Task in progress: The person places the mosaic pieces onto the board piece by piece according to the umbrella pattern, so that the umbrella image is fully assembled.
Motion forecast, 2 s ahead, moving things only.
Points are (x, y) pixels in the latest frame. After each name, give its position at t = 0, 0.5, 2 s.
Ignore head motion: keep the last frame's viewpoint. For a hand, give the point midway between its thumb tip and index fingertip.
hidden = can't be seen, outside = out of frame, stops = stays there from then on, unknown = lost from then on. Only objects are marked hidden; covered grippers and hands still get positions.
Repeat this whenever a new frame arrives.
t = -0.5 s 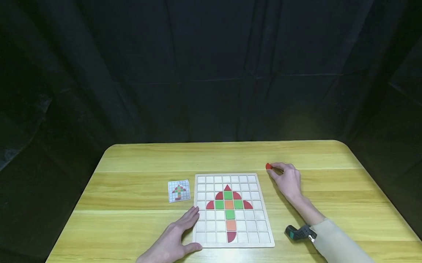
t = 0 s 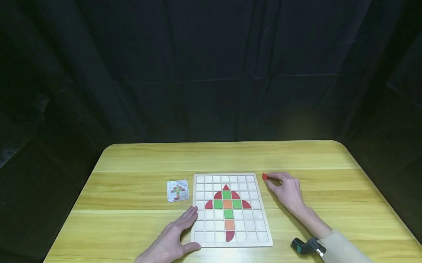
red quarter-circle mosaic piece: (264, 176) (252, 196) (219, 236)
right hand: (272, 175) (261, 195) (228, 233)

